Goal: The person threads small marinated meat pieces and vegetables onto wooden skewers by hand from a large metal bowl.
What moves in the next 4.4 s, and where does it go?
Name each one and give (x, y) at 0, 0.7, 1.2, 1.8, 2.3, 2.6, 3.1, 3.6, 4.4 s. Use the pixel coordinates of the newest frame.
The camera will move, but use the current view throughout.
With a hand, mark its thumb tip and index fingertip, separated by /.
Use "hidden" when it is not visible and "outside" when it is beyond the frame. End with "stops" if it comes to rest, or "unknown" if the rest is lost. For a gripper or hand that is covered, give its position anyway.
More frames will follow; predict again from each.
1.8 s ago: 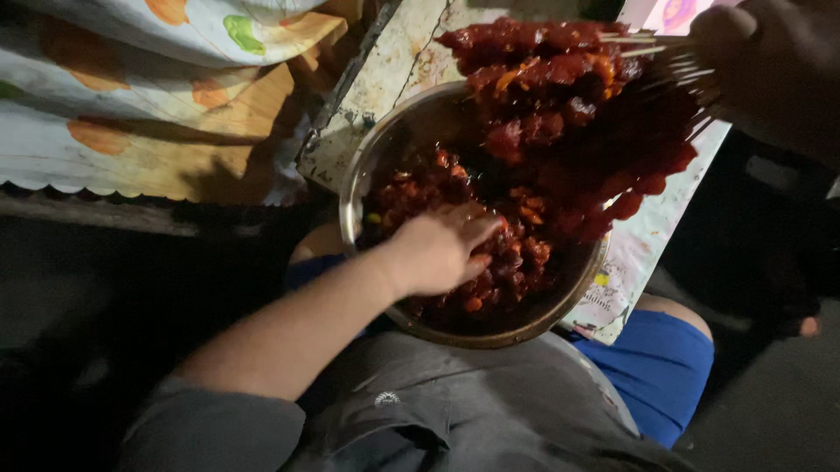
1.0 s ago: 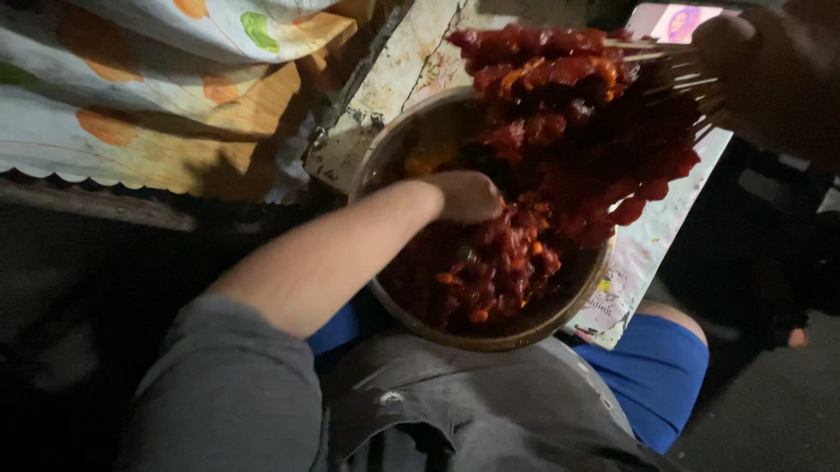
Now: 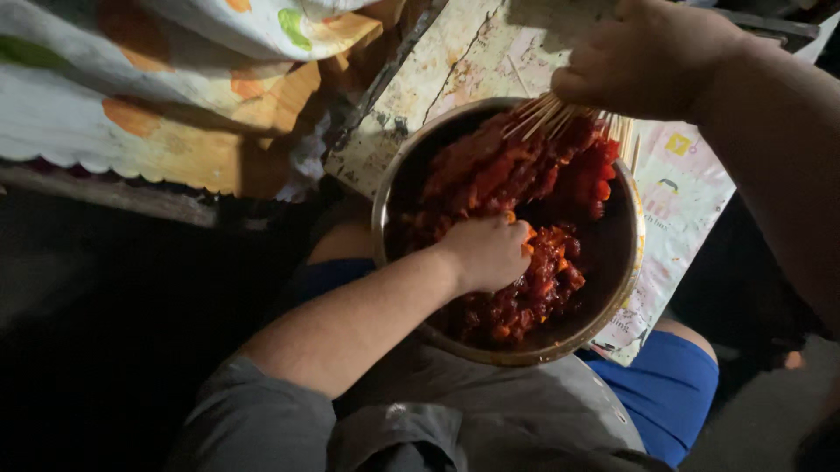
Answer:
wooden skewer: hidden hidden hidden hidden hidden hidden (747, 185) (668, 219) (558, 266)
small green citrus fruit: hidden (483, 276) (486, 282) (486, 282) (494, 278) (498, 229) (525, 241) stops
left hand: (522, 249)/(512, 241) (525, 228)/(508, 218) (544, 175)/(530, 178) (557, 171)/(517, 168) (475, 332)/(512, 261) (478, 261)/(496, 220) (468, 302)/(478, 282) (513, 249)/(527, 242) (489, 239)/(506, 214)
right hand: (610, 66)/(612, 68) (588, 67)/(537, 18) (704, 127)/(709, 106) (621, 203)/(628, 206) (619, 199)/(628, 204) (646, 201)/(643, 206) (729, 256)/(711, 252) (654, 347)/(627, 340) (576, 343)/(563, 333)

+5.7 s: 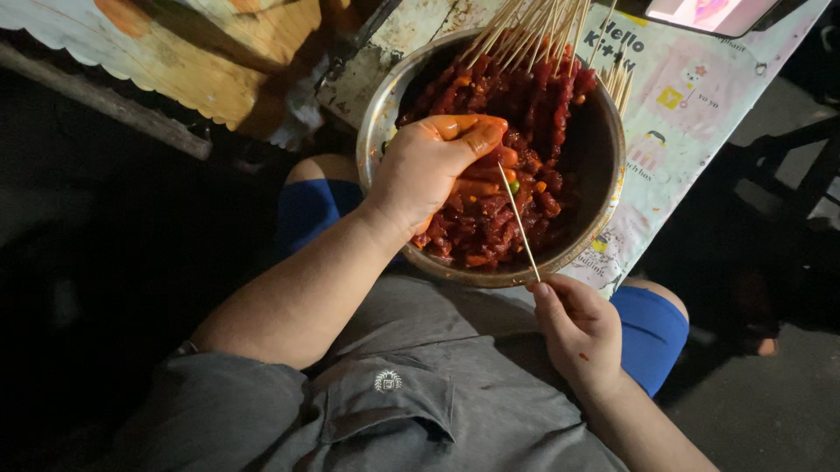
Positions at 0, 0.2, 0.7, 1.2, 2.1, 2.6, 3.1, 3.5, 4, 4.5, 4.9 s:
wooden skewer: (520, 224) (517, 226) (521, 227) (525, 229) (528, 233) (528, 230) (522, 231) (535, 213) (537, 210) (548, 207) (549, 209)
orange-red fatty meat piece: (490, 155) (486, 157) (499, 165) (510, 172) (522, 188) (519, 182) (515, 188) (538, 216) (537, 213) (548, 211) (549, 216)
left hand: (493, 125)/(506, 129) (492, 126)/(504, 127) (504, 141)/(517, 138) (511, 150)/(528, 151) (521, 167)/(542, 167) (508, 154)/(535, 154) (504, 154)/(532, 161) (542, 205)/(560, 216) (517, 178)/(532, 174) (485, 150)/(484, 130) (434, 172)/(442, 162)
right hand: (542, 292)/(532, 283) (541, 294)/(532, 282) (542, 294)/(533, 284) (544, 295)/(537, 286) (542, 301)/(539, 289) (538, 295)/(541, 287) (533, 300)/(533, 285) (543, 296)/(538, 288) (545, 286)/(538, 278) (558, 286)/(549, 276) (556, 290)/(549, 280)

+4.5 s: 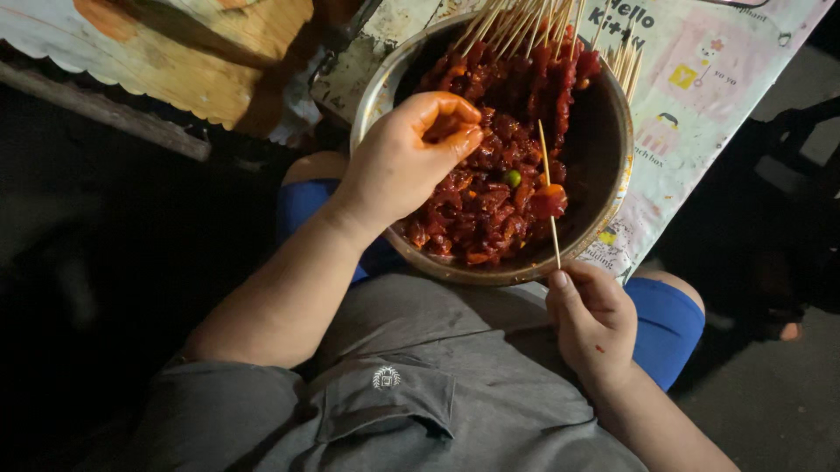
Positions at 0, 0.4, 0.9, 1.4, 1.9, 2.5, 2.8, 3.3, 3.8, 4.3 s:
wooden skewer: (549, 197) (549, 199) (549, 200) (533, 207) (499, 213) (506, 217) (509, 219) (514, 223) stops
orange-red fatty meat piece: (549, 201) (549, 206) (549, 208) (533, 211) (504, 225) (509, 226) (512, 228) (517, 236) (517, 230) (519, 229)
red marinated meat piece: hidden hidden hidden (449, 157) (457, 152) (466, 151) (471, 158) (489, 183) (490, 173) (493, 167)
left hand: (477, 140)/(475, 120) (428, 165)/(436, 154) (449, 199)/(455, 186) (446, 114)/(466, 120) (454, 110)/(473, 114) (459, 119)/(472, 115) (469, 132)/(479, 127) (497, 168)/(501, 160) (479, 141)/(502, 141) (471, 139)/(509, 137)
right hand: (560, 279)/(551, 268) (558, 283)/(551, 273) (558, 286)/(549, 273) (548, 288)/(541, 274) (530, 294)/(525, 280) (534, 293)/(531, 278) (532, 291)/(530, 277) (534, 295)/(534, 286) stops

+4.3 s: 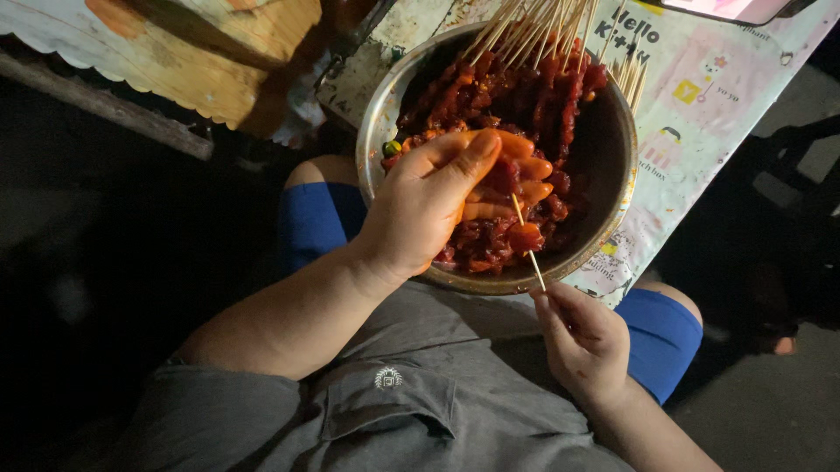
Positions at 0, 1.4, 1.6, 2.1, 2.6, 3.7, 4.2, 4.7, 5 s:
wooden skewer: (524, 227) (532, 222) (541, 218) (563, 213) (566, 214) (563, 213) (556, 216) (547, 221) (546, 219)
orange-red fatty meat piece: (526, 237) (535, 231) (542, 225) (563, 220) (564, 223) (562, 223) (555, 225) (547, 226) (546, 224)
red marinated meat piece: (507, 176) (529, 198) (534, 195) (559, 187) (561, 190) (559, 190) (552, 192) (540, 196) (538, 193)
red marinated meat piece: hidden hidden hidden hidden hidden hidden (451, 181) (465, 173) (468, 179)
left hand: (486, 148)/(523, 147) (519, 194)/(532, 183) (500, 164)/(509, 146) (439, 161)/(443, 155) (396, 163)/(398, 164) (415, 201)/(406, 200) (457, 187)/(467, 175) (480, 165)/(491, 157) (474, 149)/(496, 146)
right hand: (543, 304)/(541, 289) (551, 304)/(543, 291) (558, 299)/(548, 289) (571, 298)/(561, 287) (574, 300)/(562, 286) (571, 301)/(562, 288) (567, 302)/(555, 290) stops

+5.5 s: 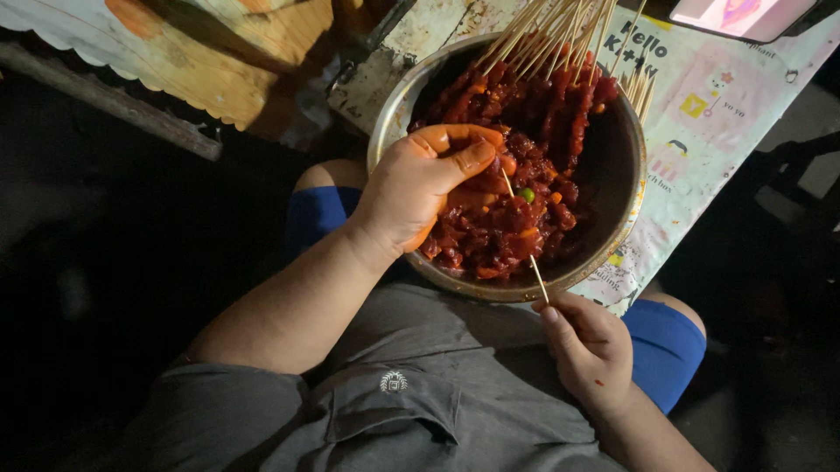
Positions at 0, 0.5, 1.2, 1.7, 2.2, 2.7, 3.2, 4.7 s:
wooden skewer: (524, 232) (523, 240) (526, 239) (536, 239) (545, 237) (528, 238) (533, 241) (546, 222)
orange-red fatty meat piece: (526, 244) (525, 247) (528, 247) (539, 248) (546, 245) (530, 250) (536, 254) (545, 230)
red marinated meat piece: (517, 216) (515, 222) (519, 224) (531, 227) (541, 219) (524, 225) (529, 232) (543, 202)
red marinated meat piece: (488, 172) (486, 176) (500, 188) (526, 197) (537, 182) (518, 190) (525, 199) (539, 175)
left hand: (479, 143)/(498, 138) (495, 167)/(506, 152) (495, 160)/(508, 165) (527, 202)/(538, 187) (509, 173)/(524, 158) (506, 157)/(518, 150) (504, 175)/(520, 173) (552, 210)/(573, 229)

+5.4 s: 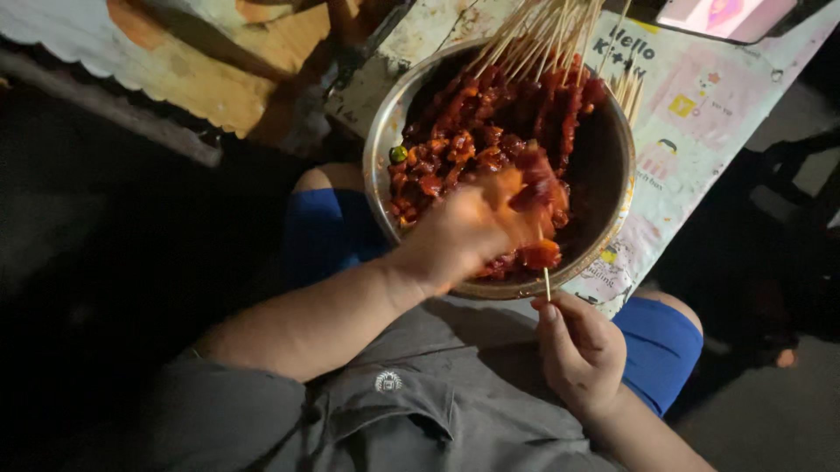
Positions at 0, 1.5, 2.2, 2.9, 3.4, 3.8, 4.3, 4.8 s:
wooden skewer: (541, 228) (564, 214) (569, 213) (555, 215) (537, 226) (511, 233) (515, 239) (521, 239)
orange-red fatty meat piece: (542, 254) (563, 247) (567, 248) (554, 246) (543, 256) (521, 264) (522, 264) (528, 266)
red marinated meat piece: (539, 214) (561, 218) (566, 221) (552, 218) (537, 229) (511, 238) (516, 241) (520, 243)
red marinated meat piece: (535, 181) (560, 187) (563, 187) (549, 188) (530, 201) (503, 214) (508, 218) (513, 220)
red marinated meat piece: hidden hidden hidden (473, 172) (465, 130) (466, 152) (480, 162) (497, 191)
left hand: (530, 210)/(542, 187) (488, 190)/(494, 161) (500, 232)/(485, 223) (475, 184)/(495, 153) (468, 129)/(476, 131) (463, 136)/(478, 121) (493, 170)/(510, 153) (486, 160)/(516, 160)
right hand: (546, 309)/(539, 302) (569, 303)/(557, 297) (570, 305)/(559, 301) (563, 304)/(551, 298) (554, 310)/(542, 304) (541, 317)/(533, 308) stops

